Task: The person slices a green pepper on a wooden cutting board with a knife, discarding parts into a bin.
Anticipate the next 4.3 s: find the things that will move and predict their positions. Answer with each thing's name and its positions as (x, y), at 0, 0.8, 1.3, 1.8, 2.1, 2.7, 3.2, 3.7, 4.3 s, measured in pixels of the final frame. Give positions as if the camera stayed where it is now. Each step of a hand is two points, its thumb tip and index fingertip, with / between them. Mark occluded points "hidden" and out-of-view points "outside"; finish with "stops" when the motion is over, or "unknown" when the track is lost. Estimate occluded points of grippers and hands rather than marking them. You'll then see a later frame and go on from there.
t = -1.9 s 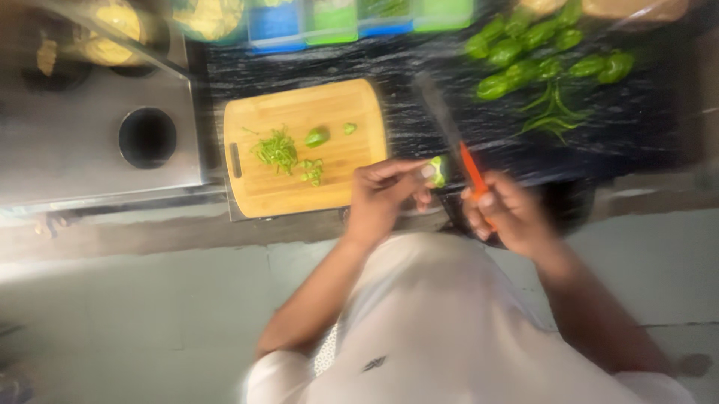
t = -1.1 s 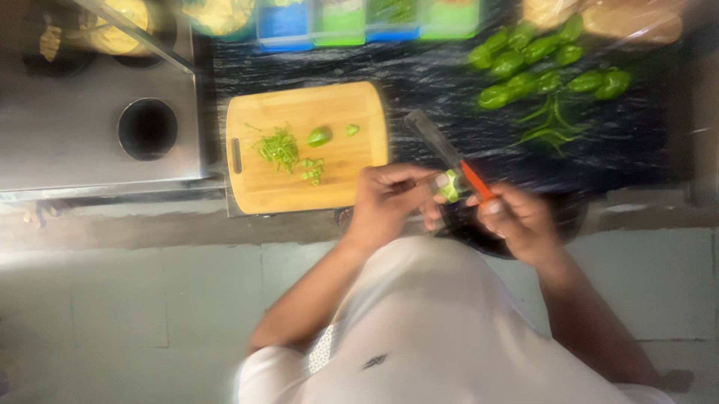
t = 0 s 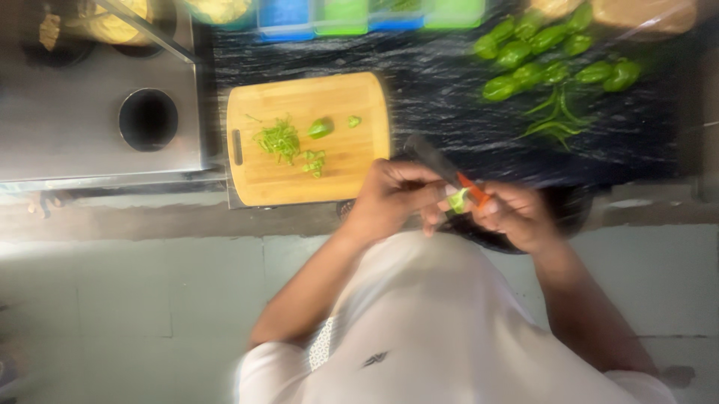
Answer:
orange-handled knife: (456, 176) (449, 190) (490, 173) (456, 216) (454, 217) (455, 218) (450, 218) (458, 212) (477, 197)
cut green pepper section: (457, 201) (460, 211) (453, 195) (457, 197) (457, 198) (457, 200) (463, 201) (466, 196) (474, 196)
left hand: (444, 189)/(452, 189) (445, 199)/(454, 199) (439, 187)/(446, 187) (442, 192)/(453, 192) (442, 196)/(454, 190) (442, 197)/(455, 192) (444, 201)/(454, 196) (447, 188)/(457, 192) (455, 206)/(465, 187)
right hand: (489, 203)/(468, 204) (487, 210)/(456, 205) (507, 197)/(486, 192) (496, 221)/(486, 195) (496, 221)/(486, 194) (497, 222)/(487, 197) (493, 221)/(486, 194) (491, 219)/(492, 191) (505, 210)/(512, 185)

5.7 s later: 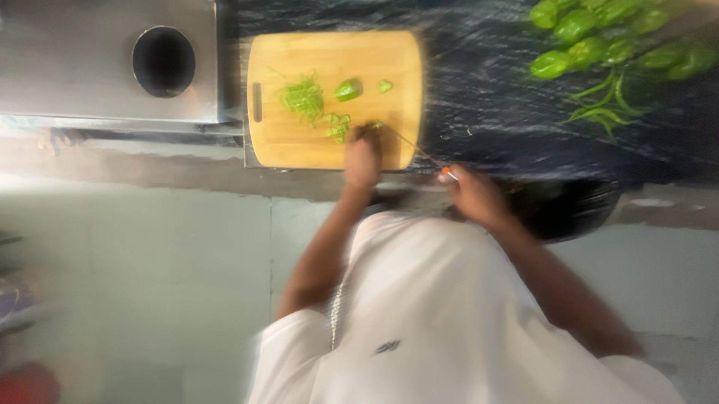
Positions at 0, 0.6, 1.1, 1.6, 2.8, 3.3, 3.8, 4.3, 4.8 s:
orange-handled knife: (420, 151) (417, 152) (416, 154) (416, 152) (461, 151) (438, 133) (414, 85) (414, 81) (464, 66)
small green pepper end: (385, 86) (385, 86) (385, 86) (385, 86) (392, 79) (392, 100) (400, 117) stops
left hand: (375, 136)/(378, 131) (374, 135)/(378, 129) (371, 138)/(373, 134) (371, 138)/(374, 132) (389, 90)/(383, 77) (387, 110)/(390, 102) (398, 130)/(401, 126) stops
right hand: (445, 179)/(450, 177) (446, 179)/(451, 179) (440, 179)/(444, 178) (442, 176)/(449, 179) (475, 187)/(476, 195) (452, 163)/(456, 167) (424, 141)/(422, 120) (420, 130)/(426, 126) (440, 122)/(454, 120)

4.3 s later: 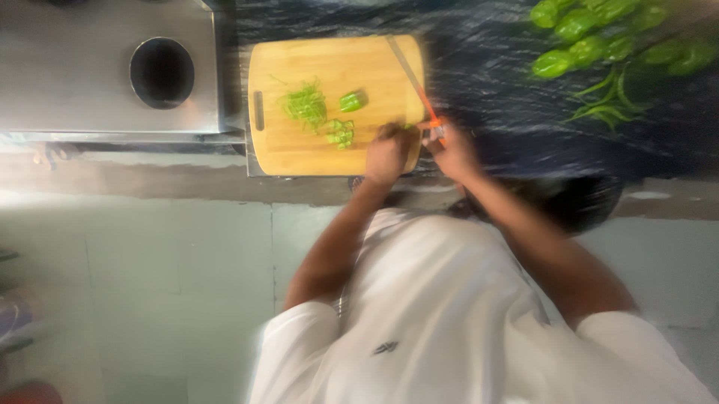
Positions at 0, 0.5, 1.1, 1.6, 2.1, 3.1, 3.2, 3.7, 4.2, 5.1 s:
orange-handled knife: (418, 91) (467, 74) (440, 157) (441, 159) (449, 163) (440, 165) (440, 164) (444, 177) (448, 168) (499, 130)
left hand: (408, 140)/(411, 135) (406, 138)/(405, 134) (415, 139)/(412, 135) (414, 136)/(410, 133) (414, 135)/(405, 132) (404, 137)/(406, 132) (404, 137)/(406, 134) (392, 139)/(391, 139) (396, 135)/(399, 132) (465, 181)/(468, 176)
right hand: (426, 139)/(432, 135) (445, 129)/(459, 127) (458, 187)/(463, 191) (463, 188)/(464, 190) (467, 203)/(470, 197) (465, 197)/(464, 197) (464, 196)/(464, 199) (462, 224)/(466, 216) (467, 198)/(469, 203) (478, 188)/(486, 188)

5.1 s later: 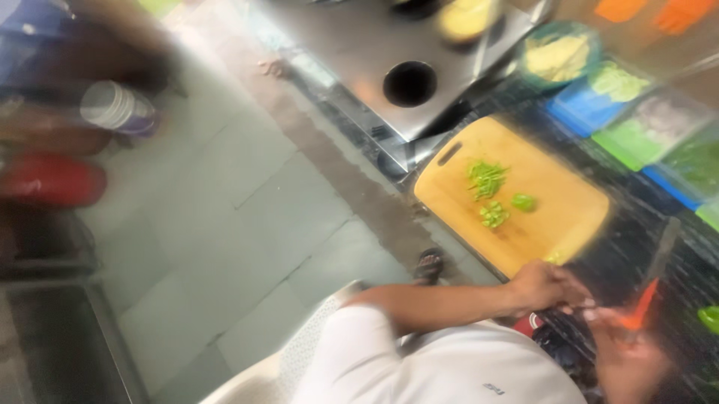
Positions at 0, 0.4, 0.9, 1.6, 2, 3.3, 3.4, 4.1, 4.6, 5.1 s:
orange-handled knife: (653, 283) (668, 263) (659, 257) (635, 267) outside (607, 218) (608, 218) (635, 222) outside (667, 276)
small green pepper end: hidden hidden hidden (572, 285) hidden (563, 251) (565, 251) (567, 252) hidden hidden
left hand: (584, 299)/(588, 298) (578, 287)/(582, 288) (581, 297)/(587, 294) (564, 280)/(573, 279) (519, 246)/(522, 250) (557, 252)/(559, 248) (563, 253)/(567, 246) (559, 251)/(563, 249) (512, 243)/(517, 239) (495, 240)/(500, 246)
right hand: (591, 313)/(597, 320) (589, 298)/(590, 307) (594, 300)/(598, 308) (607, 310)/(596, 312) (690, 385)/(683, 375) (567, 252)/(568, 250) (567, 253)/(567, 252) (574, 256)/(576, 258) (653, 357)/(651, 366) (643, 322)/(636, 309)

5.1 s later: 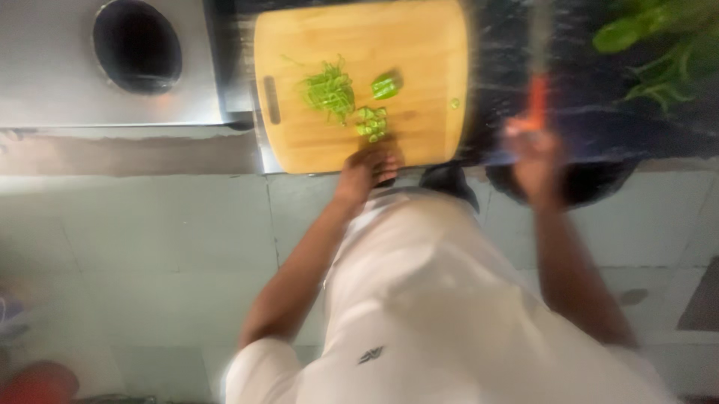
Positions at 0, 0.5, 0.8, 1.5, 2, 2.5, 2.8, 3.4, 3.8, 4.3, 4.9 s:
orange-handled knife: (538, 74) (431, 54) (469, 81) (457, 111) (447, 109) (441, 114) (443, 106) (442, 104) (465, 96) (463, 94) (453, 94)
large green pepper chunk: (385, 85) (385, 85) (385, 85) (423, 76) (411, 71) (420, 77) (415, 78) (412, 78) (389, 61) (421, 58) (424, 62)
left hand: (378, 155)/(388, 154) (354, 127)/(360, 128) (383, 129)/(365, 90) (415, 92)/(420, 62) (402, 62)/(401, 56) (408, 90)/(423, 72) (404, 100)/(406, 93) (407, 98)/(410, 69) (351, 61)/(375, 24) (417, 69)/(422, 45) (420, 67)/(423, 53)
right hand: (540, 133)/(529, 125) (418, 115)/(418, 108) (456, 135)/(455, 130) (455, 158)/(456, 159) (448, 148)/(452, 151) (446, 152)/(450, 153) (450, 150)/(451, 148) (448, 148)/(449, 148) (468, 143)/(464, 144) (463, 142)/(457, 149) (457, 140)/(454, 147)

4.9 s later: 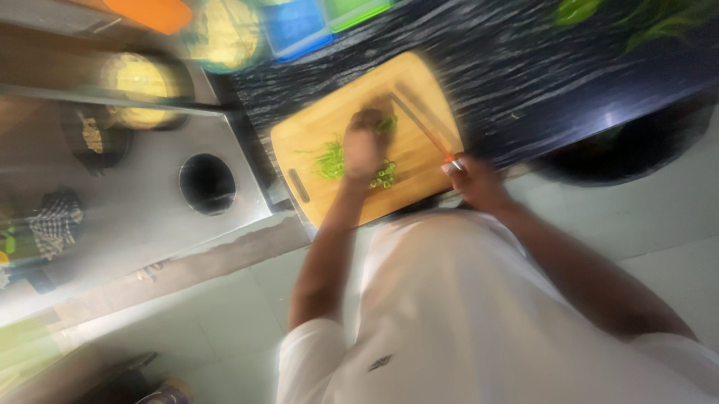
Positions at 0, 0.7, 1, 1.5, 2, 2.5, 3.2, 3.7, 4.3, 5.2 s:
orange-handled knife: (426, 132) (423, 140) (421, 148) (415, 142) (413, 143) (411, 144) (424, 150) (408, 148) (420, 153) (424, 157)
left hand: (386, 126)/(382, 117) (388, 136)/(387, 131) (386, 141)/(382, 124) (382, 145)/(389, 128) (386, 140)/(390, 127) (383, 143)/(390, 128) (385, 136)/(389, 129) (385, 138)/(390, 127) (386, 138)/(388, 131) (380, 138)/(386, 129)
right hand: (446, 167)/(451, 172) (443, 174)/(447, 174) (442, 181)/(446, 178) (436, 175)/(439, 167) (437, 179)/(432, 175) (435, 184)/(430, 174) (450, 191)/(446, 182) (431, 181)/(427, 178) (441, 188)/(437, 186) (444, 186)/(450, 187)

